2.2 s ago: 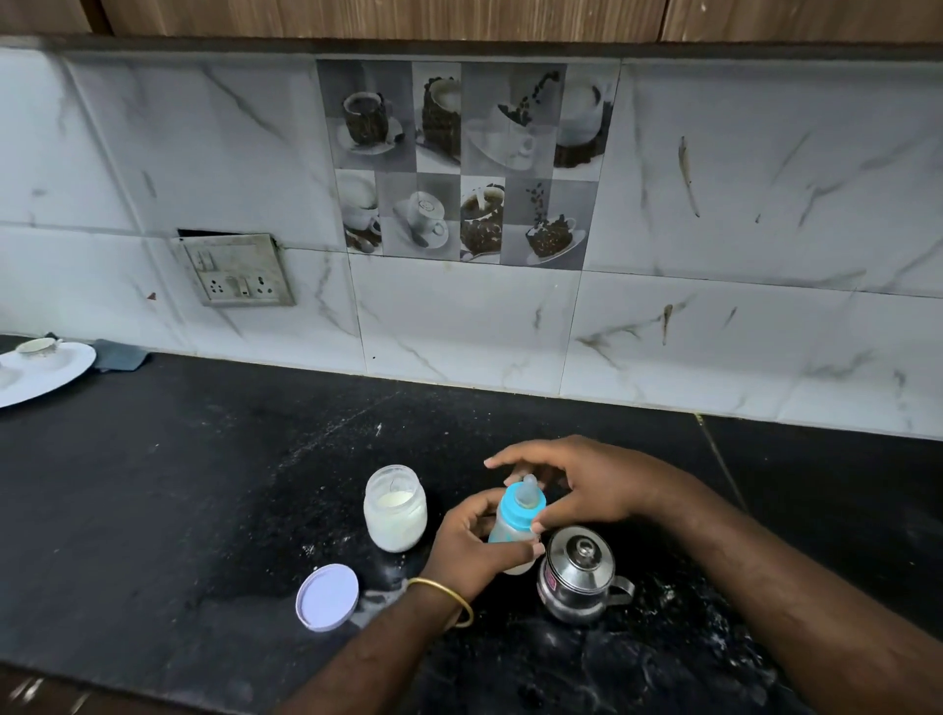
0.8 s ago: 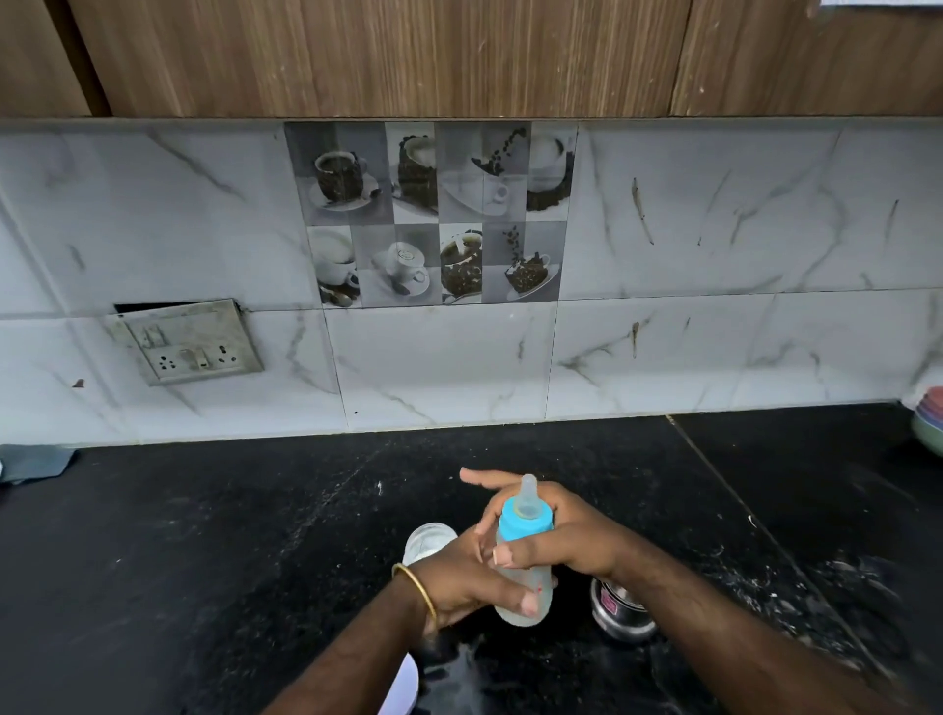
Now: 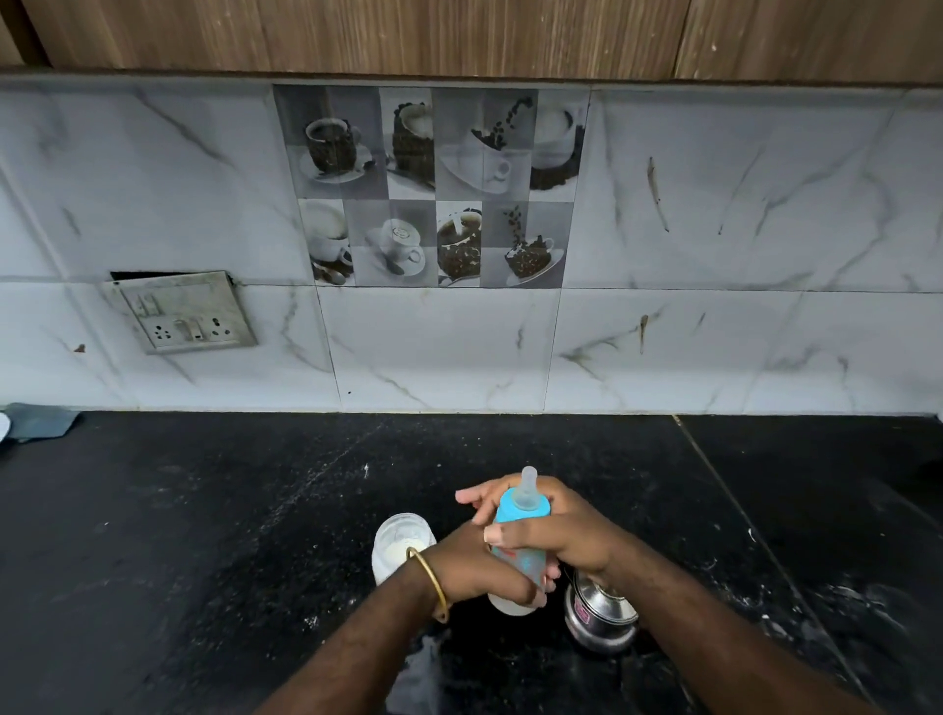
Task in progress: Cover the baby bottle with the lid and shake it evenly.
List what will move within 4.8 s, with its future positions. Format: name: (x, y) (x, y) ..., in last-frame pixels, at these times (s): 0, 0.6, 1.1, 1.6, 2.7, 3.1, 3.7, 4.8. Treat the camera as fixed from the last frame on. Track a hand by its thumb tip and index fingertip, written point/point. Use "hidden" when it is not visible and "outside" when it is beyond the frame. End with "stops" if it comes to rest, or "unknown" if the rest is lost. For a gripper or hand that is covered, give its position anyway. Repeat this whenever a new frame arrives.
baby bottle with blue cap: (520, 548) (532, 558) (518, 553) (526, 523) (538, 430) (584, 396) (534, 449) (581, 411)
left hand: (536, 595)/(556, 565) (558, 600)/(570, 574) (541, 587)/(548, 558) (557, 615)/(490, 507) (525, 638)/(483, 535) (510, 635)/(488, 551) (517, 652)/(507, 578) (462, 495)/(465, 488)
right hand: (485, 532)/(477, 518) (508, 546)/(487, 486) (485, 536)/(487, 524) (490, 503)/(523, 478) (514, 431)/(570, 350) (556, 396)/(636, 342) (511, 453)/(546, 379) (562, 406)/(632, 367)

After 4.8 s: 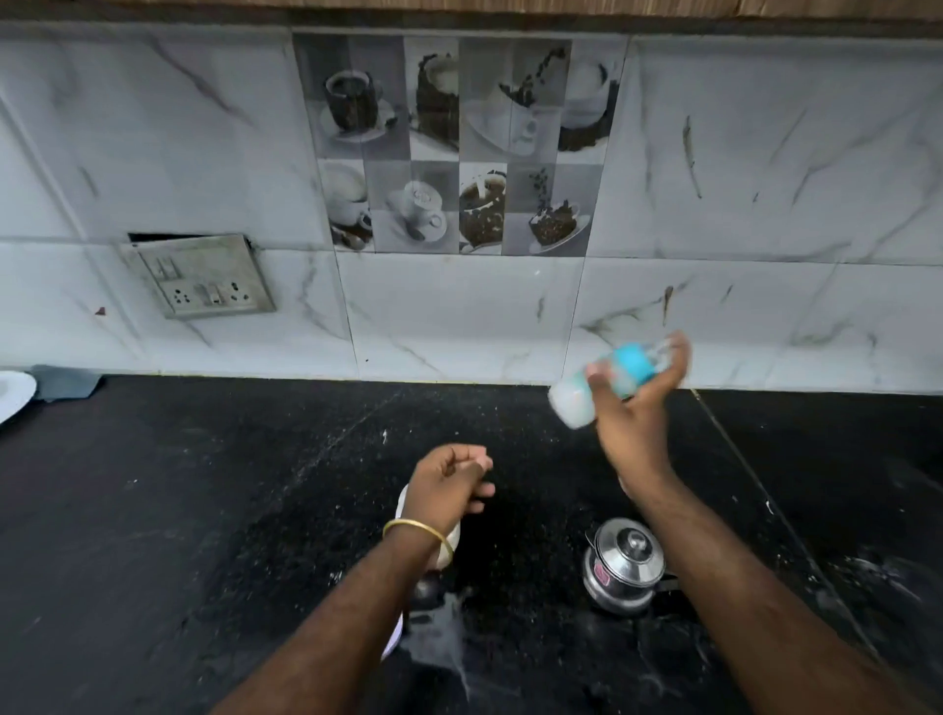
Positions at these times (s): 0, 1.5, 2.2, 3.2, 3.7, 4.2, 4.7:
baby bottle with blue cap: (606, 383) (557, 423) (619, 375) (547, 448) (619, 394) (561, 447) (560, 452)
left hand: (482, 465)/(487, 458) (485, 449)/(477, 438) (488, 448)/(480, 437) (486, 455)/(479, 442) (487, 445)/(481, 434) (487, 448)/(481, 437) (486, 452)/(481, 442)
right hand: (586, 379)/(660, 339) (548, 409)/(600, 353) (594, 362)/(681, 334) (538, 432)/(581, 366) (601, 382)/(666, 364) (549, 424)/(587, 376) (554, 431)/(601, 385)

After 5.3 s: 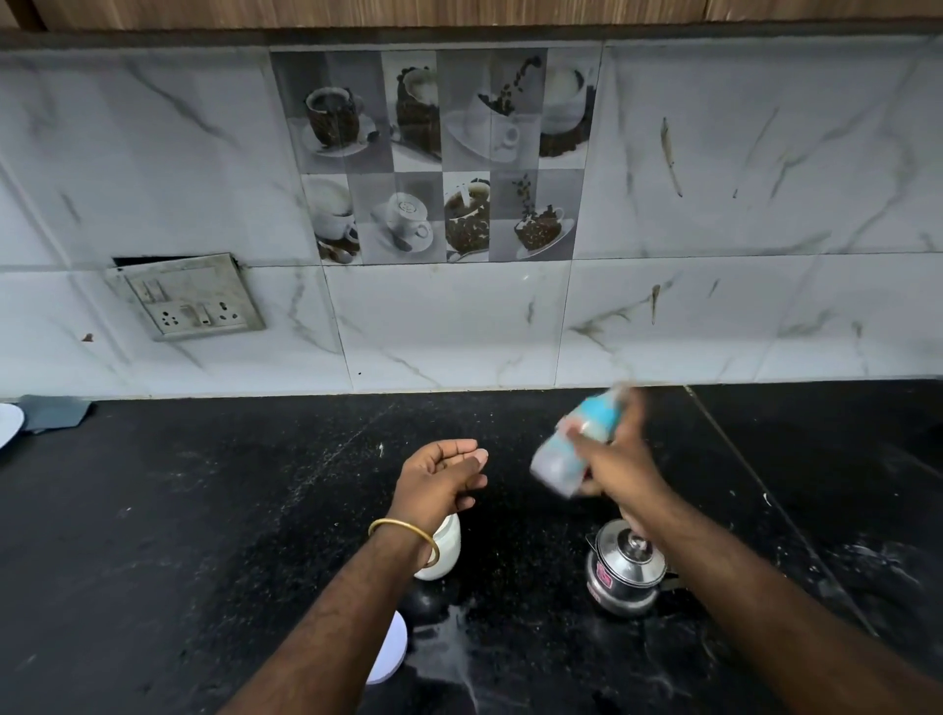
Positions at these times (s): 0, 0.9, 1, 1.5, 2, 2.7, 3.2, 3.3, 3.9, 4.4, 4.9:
baby bottle with blue cap: (578, 444) (585, 433) (555, 491) (604, 405) (582, 427) (633, 385) (565, 458) (628, 386) (604, 401) (556, 480) (604, 402)
left hand: (484, 456)/(479, 447) (484, 455)/(479, 445) (487, 452)/(482, 443) (486, 451)/(483, 442) (486, 448)/(483, 439) (481, 452)/(478, 443) (489, 457)/(487, 449) (488, 454)/(485, 445) (488, 450)/(485, 442) (491, 452)/(489, 443) (502, 451)/(498, 443)
right hand: (568, 421)/(621, 378) (577, 420)/(632, 371) (537, 475)/(556, 409) (592, 395)/(659, 351) (577, 412)/(632, 367) (602, 385)/(686, 346) (553, 450)/(584, 384) (610, 382)/(692, 352) (590, 397)/(663, 356) (538, 472)/(561, 402) (587, 403)/(660, 360)

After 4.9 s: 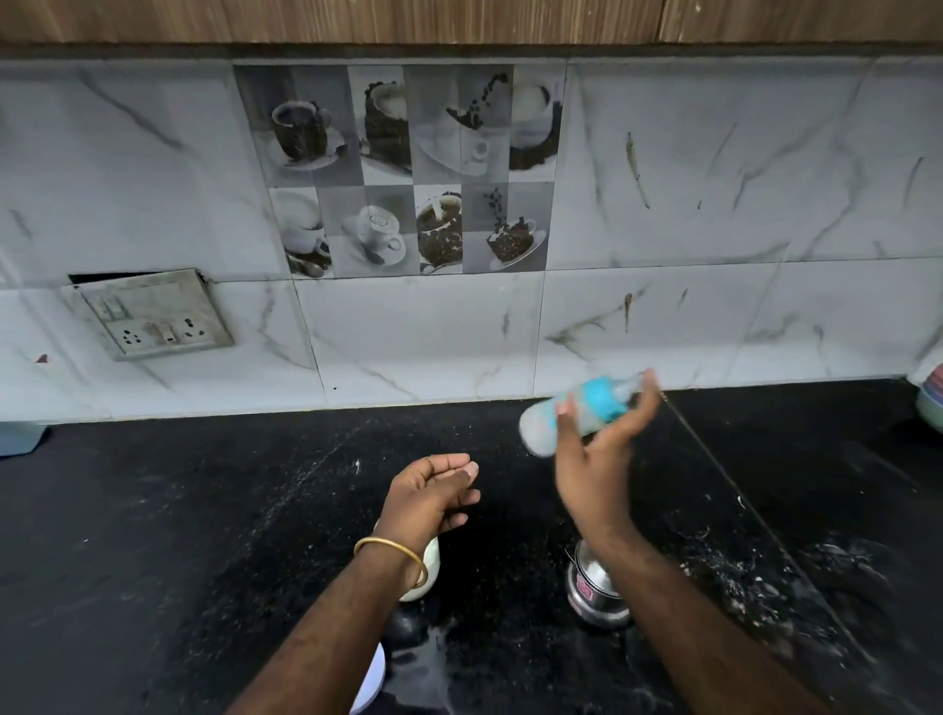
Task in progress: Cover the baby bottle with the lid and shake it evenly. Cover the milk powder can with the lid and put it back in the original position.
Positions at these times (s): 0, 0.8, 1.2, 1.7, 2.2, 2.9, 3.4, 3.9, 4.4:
baby bottle with blue cap: (576, 414) (527, 511) (517, 485) (539, 440) (512, 503) (502, 527) (503, 505) (498, 507) (499, 499)
round lavender jar lid: (370, 680) (370, 680) (370, 680) (370, 680) (370, 680) (370, 680) (370, 680) (356, 670) (360, 657)
left hand: (475, 468)/(472, 459) (471, 463)/(466, 453) (463, 458)/(458, 448) (452, 466)/(448, 457) (448, 465)/(444, 455) (427, 459)/(423, 450) (370, 513)/(363, 505) (380, 651)/(344, 595) (384, 684)/(351, 621)
right hand: (559, 416)/(629, 371) (511, 503)/(527, 427) (507, 481)/(533, 410) (524, 445)/(574, 386) (502, 499)/(523, 430) (488, 525)/(517, 460) (492, 511)/(528, 451) (483, 521)/(522, 451) (448, 547)/(515, 470)

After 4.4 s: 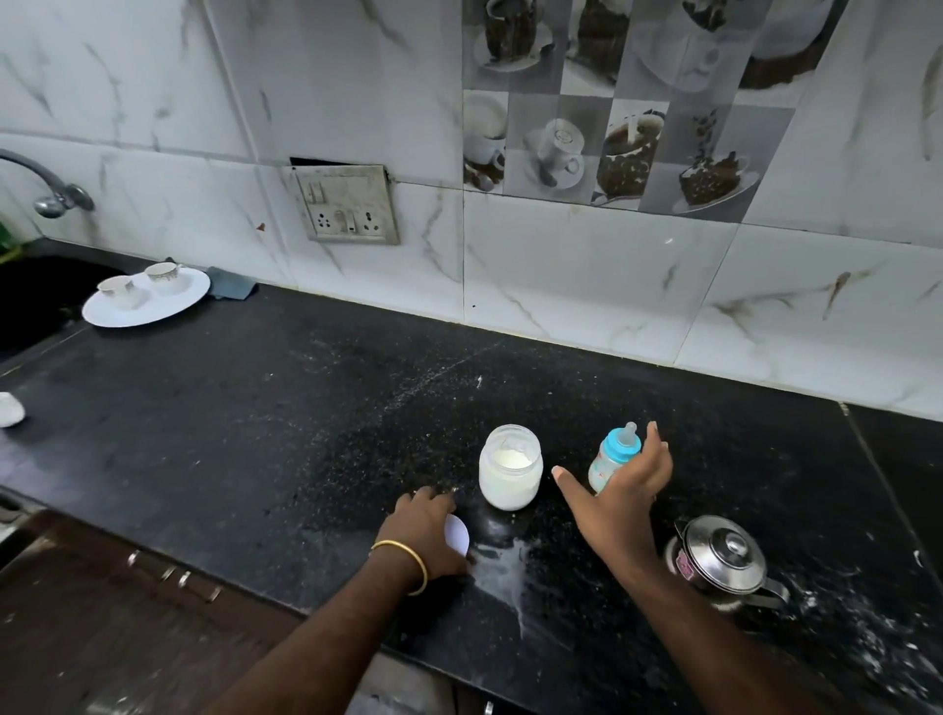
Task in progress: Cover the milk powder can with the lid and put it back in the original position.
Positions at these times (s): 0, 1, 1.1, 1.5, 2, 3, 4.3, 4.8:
round lavender jar lid: (451, 538) (540, 447) (528, 441) (507, 448) stops
left hand: (470, 566)/(452, 506) (485, 478)/(477, 436) (502, 496)/(475, 435) (519, 508)/(503, 447) (519, 505)/(505, 446) (517, 513)/(500, 424) (526, 508)/(490, 422) (525, 504)/(482, 423)
right hand: (555, 475)/(644, 425) (513, 465)/(538, 407) (500, 456)/(524, 402) (491, 472)/(496, 418) (510, 481)/(490, 437) (520, 475)/(482, 406) (494, 476)/(492, 403) (485, 471)/(514, 405)

